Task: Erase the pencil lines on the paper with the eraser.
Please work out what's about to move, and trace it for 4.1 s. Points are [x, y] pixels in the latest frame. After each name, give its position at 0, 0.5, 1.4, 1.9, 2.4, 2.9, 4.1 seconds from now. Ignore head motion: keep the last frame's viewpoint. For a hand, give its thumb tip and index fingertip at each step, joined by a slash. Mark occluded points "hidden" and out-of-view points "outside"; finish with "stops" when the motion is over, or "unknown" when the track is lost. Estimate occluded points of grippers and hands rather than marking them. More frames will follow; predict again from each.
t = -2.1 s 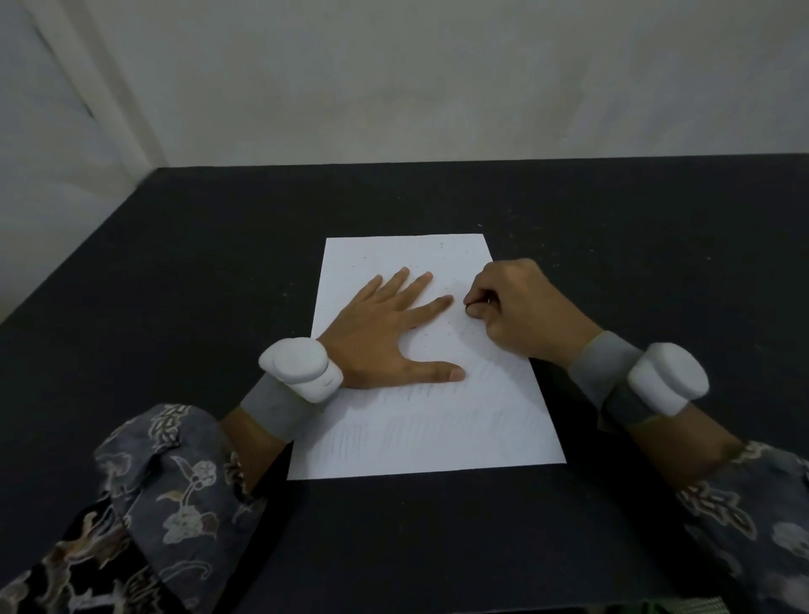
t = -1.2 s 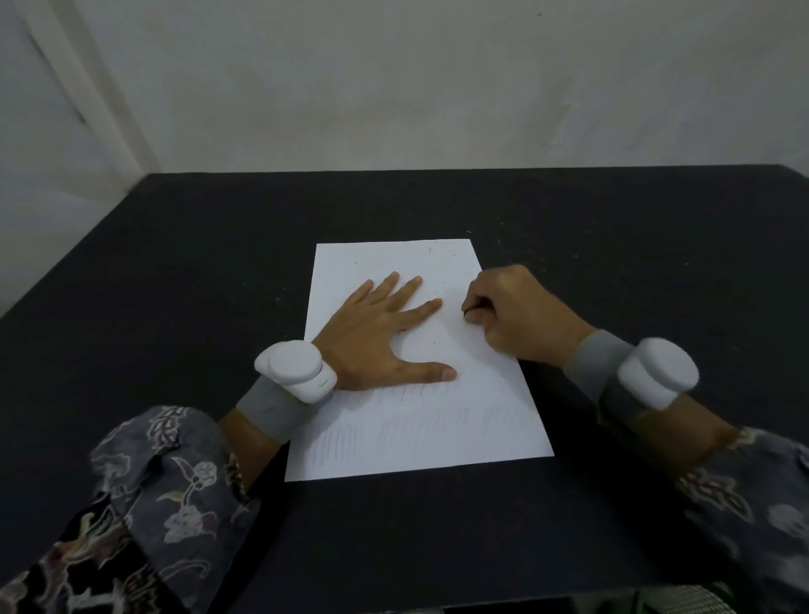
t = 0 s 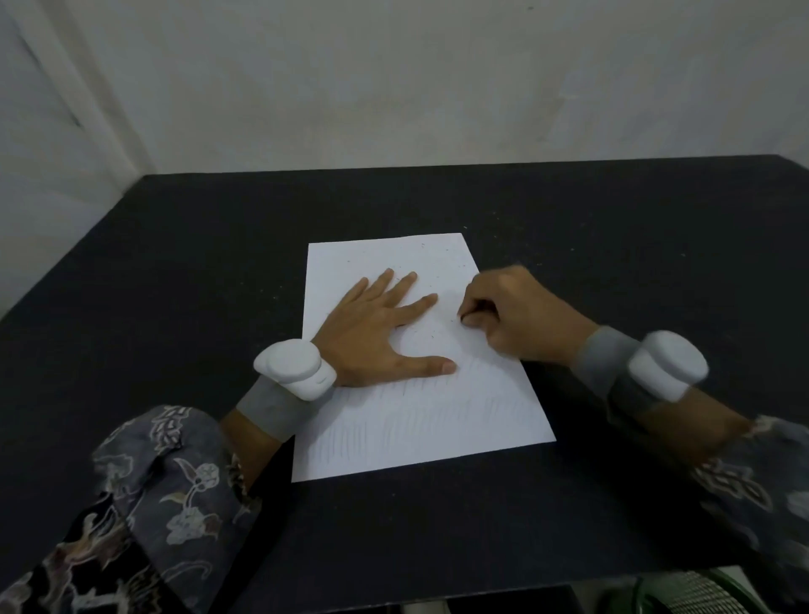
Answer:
white paper sheet with pencil lines: [403, 338] [401, 337] [402, 336] [401, 336] [402, 336] [402, 338] [432, 299]
small black eraser: [461, 318] [460, 326] [471, 322] [480, 303] [481, 300] [453, 315] [463, 288]
left hand: [452, 362]/[438, 288] [447, 363]/[434, 287] [447, 359]/[434, 286] [448, 359]/[433, 285] [448, 358]/[433, 284] [422, 308]/[407, 320] [397, 344]/[368, 271]
right hand: [469, 315]/[463, 316] [467, 319]/[460, 321] [478, 317]/[472, 318] [487, 302]/[482, 303] [490, 299]/[484, 298] [459, 318]/[447, 319] [466, 291]/[459, 284]

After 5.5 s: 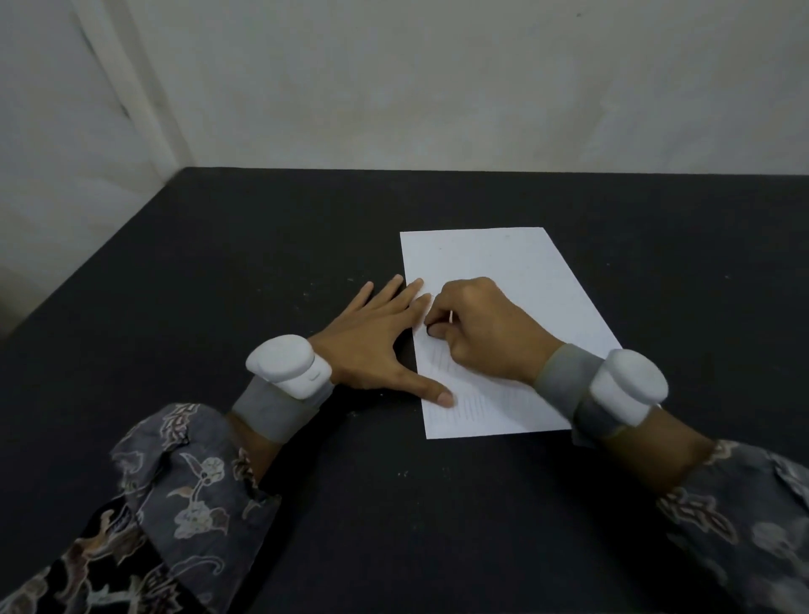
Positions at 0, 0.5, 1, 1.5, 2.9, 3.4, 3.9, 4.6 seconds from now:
small black eraser: [429, 329] [418, 360] [428, 332] [424, 361] [443, 334] [437, 373] [452, 338] [448, 349]
right hand: [429, 324]/[418, 319] [416, 359]/[409, 361] [430, 330]/[421, 327] [426, 354]/[417, 351] [450, 331]/[442, 331] [438, 367]/[428, 366] [457, 335]/[449, 334] [452, 344]/[443, 344]

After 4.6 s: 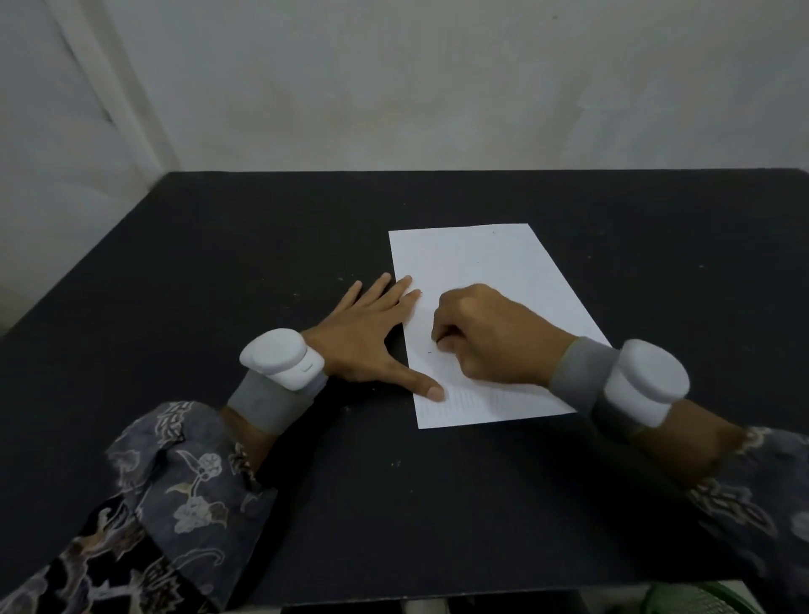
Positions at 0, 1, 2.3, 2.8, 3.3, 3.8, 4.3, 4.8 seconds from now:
small black eraser: [437, 343] hidden [447, 291] [438, 347] [435, 364] [450, 329] [445, 369] [456, 330]
right hand: [441, 338]/[433, 338] [412, 368]/[411, 367] [454, 289]/[439, 291] [443, 343]/[431, 343] [440, 358]/[431, 359] [462, 325]/[451, 329] [449, 362]/[439, 362] [465, 326]/[456, 330]

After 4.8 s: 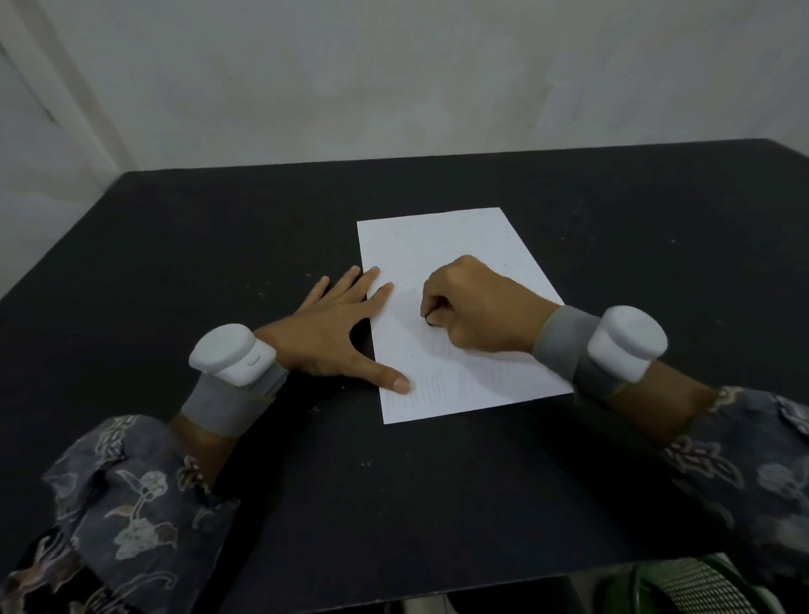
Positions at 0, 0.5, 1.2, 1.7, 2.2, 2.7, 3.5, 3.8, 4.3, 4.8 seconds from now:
small black eraser: [427, 320] [418, 344] [438, 324] [424, 361] [440, 315] [455, 265] [441, 312] [448, 326] [439, 354] [449, 320]
right hand: [435, 316]/[427, 321] [425, 340]/[417, 344] [446, 320]/[438, 323] [432, 353]/[421, 356] [451, 310]/[441, 316] [460, 265]/[443, 273] [445, 309]/[438, 310] [455, 322]/[445, 324] [444, 352]/[438, 354] [458, 318]/[452, 323]

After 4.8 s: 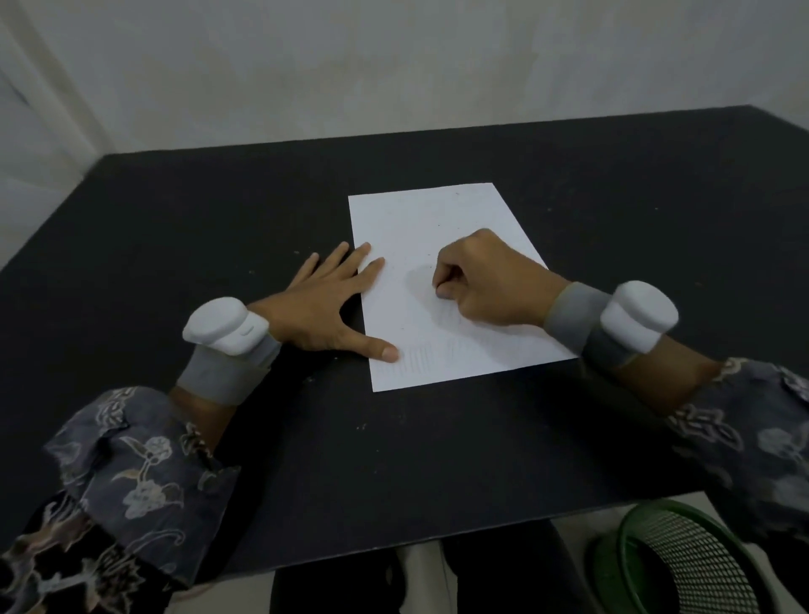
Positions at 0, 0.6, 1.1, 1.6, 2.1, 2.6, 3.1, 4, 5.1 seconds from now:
white paper sheet with pencil lines: [446, 273] [444, 274] [409, 276] [400, 259] stops
small black eraser: [439, 292] [445, 245] [404, 246] [404, 231] [399, 248] [394, 258] [383, 290] [387, 285] [385, 282]
left hand: [395, 356]/[385, 257] [397, 316]/[373, 249] [382, 263]/[379, 235] [366, 251]/[366, 239] [378, 262]/[375, 238] [369, 253]/[366, 234] stops
right hand: [448, 290]/[442, 295] [453, 247]/[442, 252] [409, 246]/[398, 244] [406, 231]/[390, 225] [399, 252]/[387, 245] [396, 260]/[389, 255] [390, 290]/[381, 292] [394, 284]/[387, 288] [391, 278]/[386, 284]

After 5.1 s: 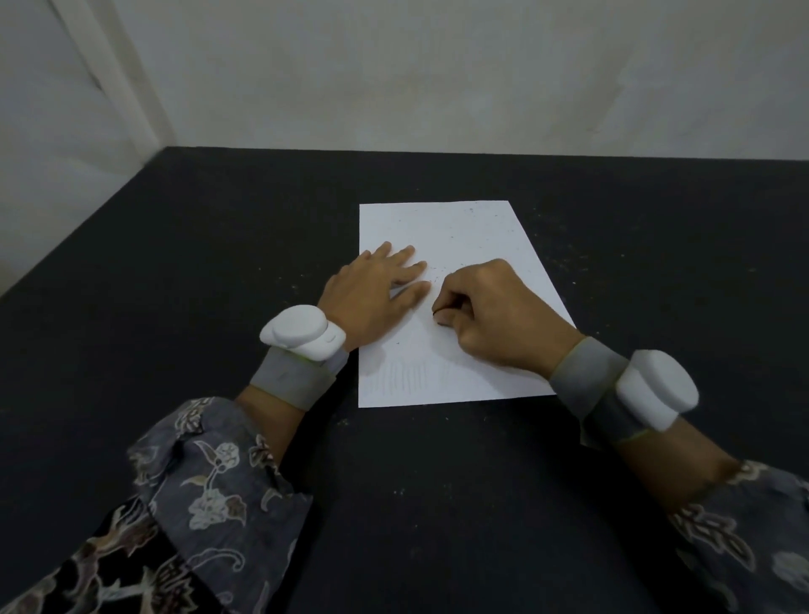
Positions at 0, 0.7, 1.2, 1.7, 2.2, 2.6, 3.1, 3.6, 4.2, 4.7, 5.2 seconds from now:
small black eraser: [436, 315] [422, 348] [441, 309] [421, 341] [470, 287] [478, 283] [471, 282] [465, 277] [444, 320] [445, 300] [456, 299]
left hand: [425, 281]/[423, 253] [425, 281]/[423, 255] [426, 282]/[423, 255] [426, 280]/[427, 255] [428, 278]/[425, 253] [425, 285]/[423, 283] [430, 296]/[430, 273] [435, 287]/[435, 260] stops
right hand: [443, 312]/[437, 318] [434, 344]/[428, 350] [449, 308]/[440, 311] [432, 336]/[423, 342] [467, 288]/[465, 284] [478, 280]/[471, 279] [472, 284]/[465, 281] [464, 285]/[459, 279] [449, 315]/[444, 317] [452, 300]/[449, 305] [466, 292]/[457, 299]

